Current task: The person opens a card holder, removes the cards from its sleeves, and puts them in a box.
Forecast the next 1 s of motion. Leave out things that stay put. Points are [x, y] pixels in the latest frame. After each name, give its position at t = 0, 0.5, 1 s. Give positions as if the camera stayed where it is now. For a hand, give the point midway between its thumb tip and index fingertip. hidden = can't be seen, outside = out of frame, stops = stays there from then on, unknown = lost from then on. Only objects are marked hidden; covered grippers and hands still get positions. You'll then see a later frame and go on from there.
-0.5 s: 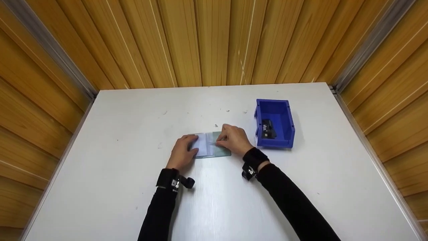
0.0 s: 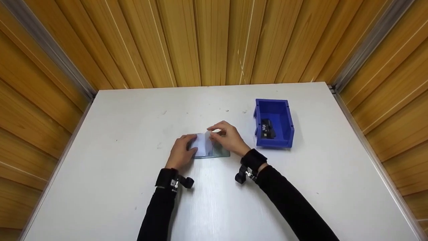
right hand: [212, 136] [204, 142] [210, 143]

